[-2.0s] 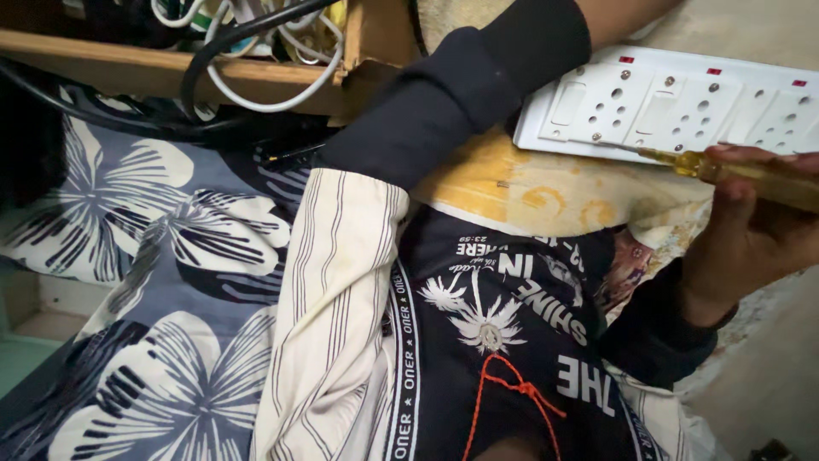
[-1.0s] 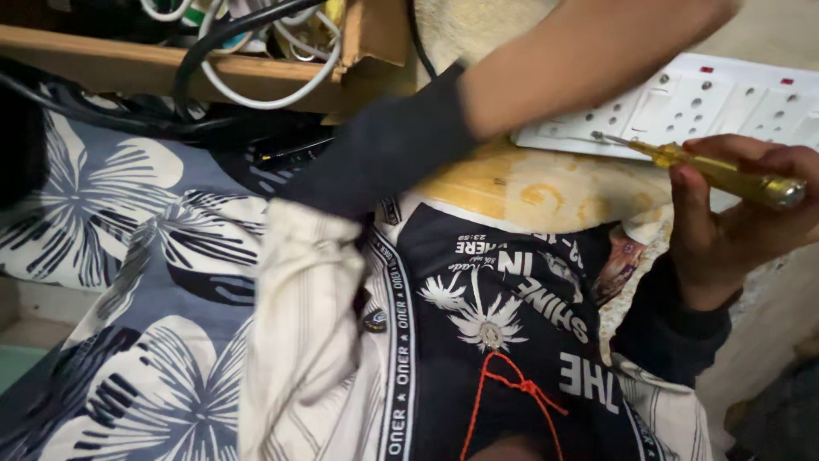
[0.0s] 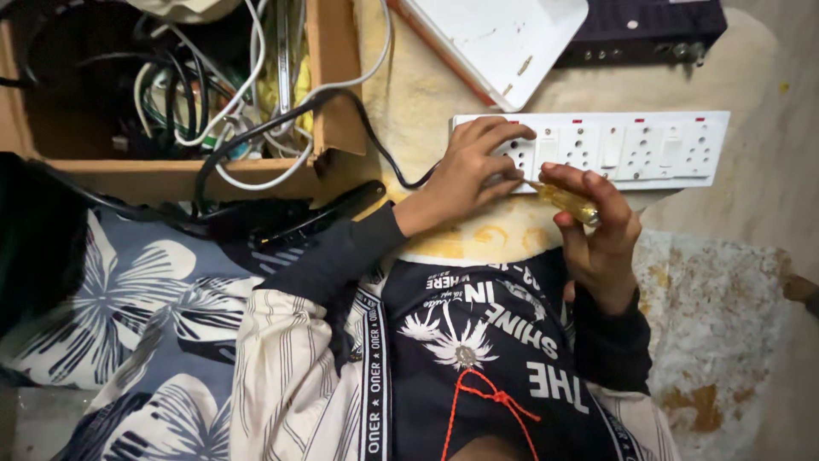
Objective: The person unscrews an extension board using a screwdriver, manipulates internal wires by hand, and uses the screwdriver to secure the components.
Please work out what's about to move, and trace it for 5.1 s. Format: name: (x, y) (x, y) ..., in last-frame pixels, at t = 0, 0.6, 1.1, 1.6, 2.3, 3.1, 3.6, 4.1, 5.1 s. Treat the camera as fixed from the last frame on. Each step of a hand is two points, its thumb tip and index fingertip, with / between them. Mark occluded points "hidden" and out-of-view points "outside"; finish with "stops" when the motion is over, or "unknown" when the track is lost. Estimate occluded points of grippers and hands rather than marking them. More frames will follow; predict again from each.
yellow-handled tester screwdriver: (561, 199) (576, 183) (567, 196) hidden hidden hidden (562, 171) (670, 180) (610, 181)
left hand: (515, 190)/(511, 179) (512, 192)/(512, 182) (512, 190)/(515, 180) (509, 192)/(518, 168) (499, 187)/(504, 165) (489, 183)/(506, 155) (511, 190)/(509, 173) (518, 182)/(523, 159) (513, 175)/(517, 164)
right hand: (552, 206)/(588, 175) (562, 175)/(616, 155) (560, 193)/(600, 184) (531, 210)/(544, 185) (557, 195)/(588, 163) (535, 205)/(546, 175) (552, 158)/(601, 153) (664, 185)/(775, 175) (599, 181)/(656, 158)

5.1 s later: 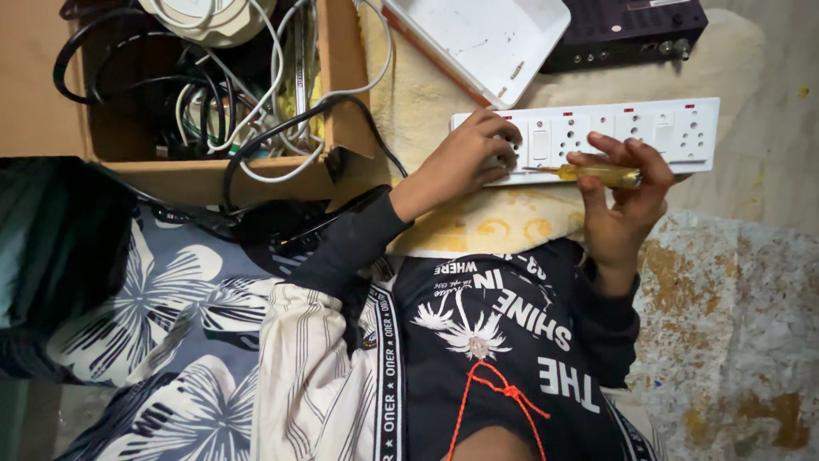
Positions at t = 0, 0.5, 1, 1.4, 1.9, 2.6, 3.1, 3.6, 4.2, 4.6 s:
yellow-handled tester screwdriver: (589, 174) (573, 177) (574, 177) (574, 175) (572, 174) (551, 177) (552, 167) (568, 173) (553, 165) (539, 163)
right hand: (579, 175)/(630, 150) (565, 180)/(611, 157) (571, 180)/(617, 162) (569, 172)/(614, 159) (561, 171)/(607, 159) (523, 175)/(571, 157) (527, 173)/(573, 153) (538, 172)/(589, 155) (531, 153)/(566, 135) (540, 181)/(551, 129)

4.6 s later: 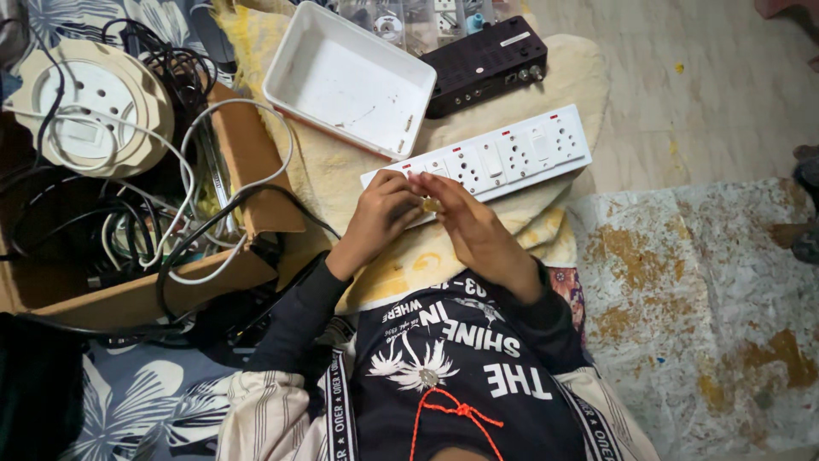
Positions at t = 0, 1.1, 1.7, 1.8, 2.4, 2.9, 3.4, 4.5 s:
yellow-handled tester screwdriver: (429, 204) (471, 188) (479, 194) (476, 193) (469, 194) (474, 189) (473, 189) (477, 204)
left hand: (418, 214)/(417, 204) (412, 211)/(422, 198) (419, 213)/(422, 199) (419, 213)/(419, 196) (414, 212)/(421, 200) (413, 205)/(418, 194) (410, 206)/(396, 199) (400, 205)/(399, 196)
right hand: (440, 216)/(423, 176) (467, 201)/(491, 181) (471, 205)/(497, 186) (469, 206)/(495, 186) (466, 207)/(487, 184) (469, 197)/(493, 178) (465, 198)/(489, 176) (473, 208)/(502, 181)

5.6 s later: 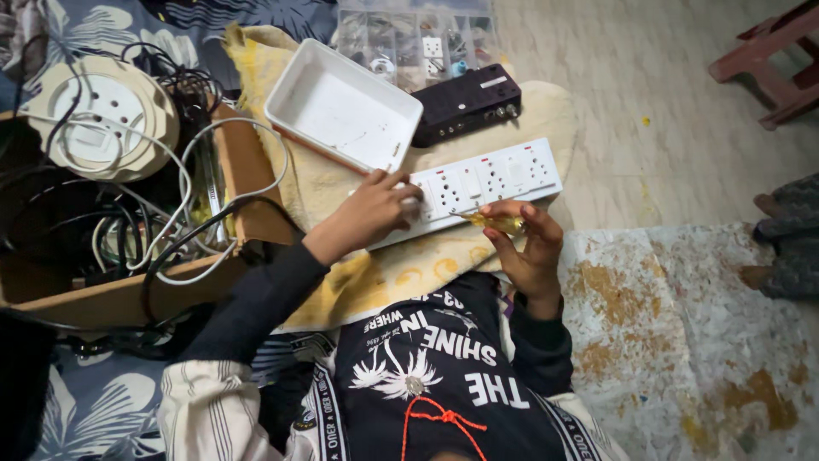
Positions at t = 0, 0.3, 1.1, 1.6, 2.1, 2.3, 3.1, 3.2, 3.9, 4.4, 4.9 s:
yellow-handled tester screwdriver: (490, 222) (492, 218) (493, 223) (496, 224) (493, 227) (492, 226) (492, 227) (488, 227) (474, 233) (473, 235) (479, 231)
left hand: (404, 226)/(408, 216) (401, 221)/(403, 214) (406, 226)/(401, 218) (398, 232)/(407, 218) (401, 228)/(405, 215) (403, 230)/(409, 213) (412, 225)/(412, 211) (411, 226)/(406, 210) (414, 225)/(426, 219) (416, 231)/(412, 225) (411, 235)/(410, 230)
right hand: (485, 228)/(526, 203) (484, 227)/(528, 201) (486, 231)/(530, 201) (486, 231)/(528, 205) (482, 233)/(523, 203) (482, 233)/(526, 208) (483, 234)/(520, 204) (482, 234)/(517, 203) (467, 241)/(490, 217) (468, 242)/(491, 218) (475, 238)/(508, 209)

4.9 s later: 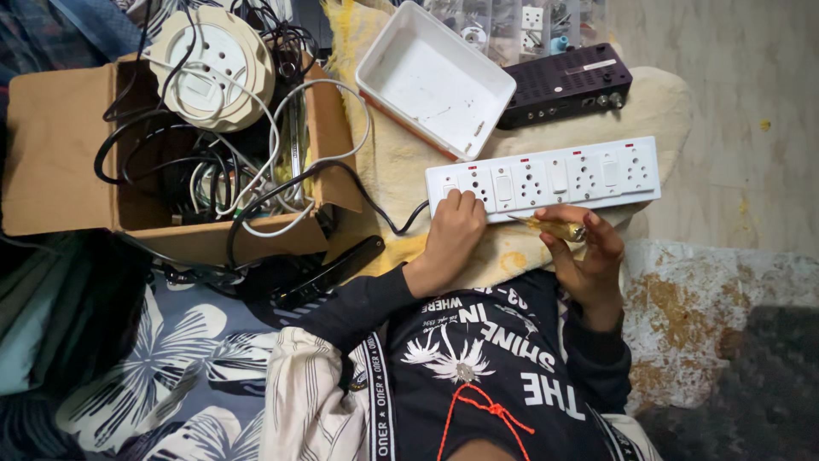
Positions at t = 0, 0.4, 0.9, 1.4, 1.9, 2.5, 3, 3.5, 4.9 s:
yellow-handled tester screwdriver: (552, 227) (547, 229) (548, 229) (553, 230) (550, 233) (546, 231) (547, 232) (547, 231) (526, 249)
left hand: (472, 219)/(472, 214) (475, 214)/(478, 207) (470, 217)/(472, 208) (469, 215)/(468, 208) (463, 211)/(473, 198) (471, 218)/(470, 207) (467, 218)/(474, 209) (466, 217)/(467, 206) (450, 213)/(462, 188)
right hand: (543, 233)/(592, 210) (539, 234)/(582, 210) (537, 234)/(582, 210) (539, 234)/(591, 211) (540, 235)/(588, 213) (536, 237)/(582, 213) (538, 236)/(583, 210) (536, 235)/(580, 213) (521, 255)/(518, 238)

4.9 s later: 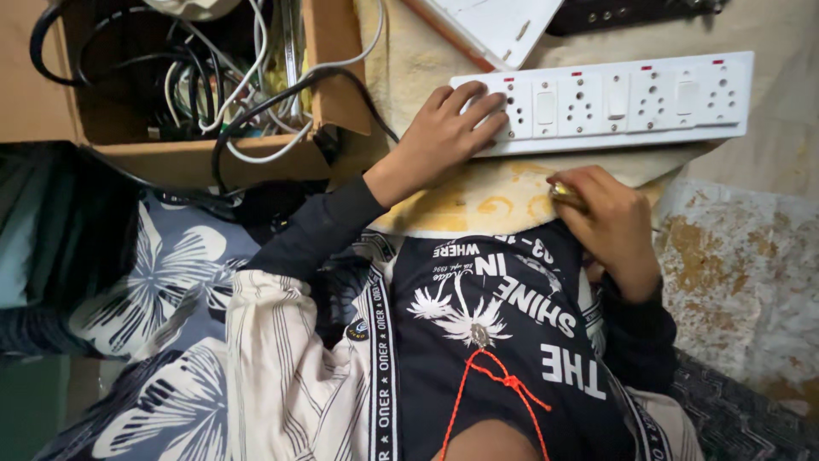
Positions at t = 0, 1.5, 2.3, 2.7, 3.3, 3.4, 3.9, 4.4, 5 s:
yellow-handled tester screwdriver: (566, 195) (503, 180) (528, 131) (530, 141) (521, 143) (515, 148) (500, 133) (491, 124) (504, 122)
white extension board: (601, 104) (595, 105) (572, 113) (564, 115) (568, 118) (569, 116) (584, 118) (594, 124) (598, 124)
left hand: (479, 142)/(499, 112) (477, 152)/(479, 86) (475, 137)/(479, 99) (478, 141)/(479, 103) (480, 147)/(489, 114) (479, 152)/(489, 123) (476, 143)/(474, 117) (472, 139)/(485, 91) (478, 142)/(462, 117)
right hand: (559, 201)/(559, 181) (497, 189)/(498, 167) (504, 132)/(518, 117) (505, 146)/(516, 134) (508, 140)/(518, 136) (498, 146)/(515, 135) (491, 134)/(501, 124) (482, 125)/(493, 115) (491, 128)/(496, 111)

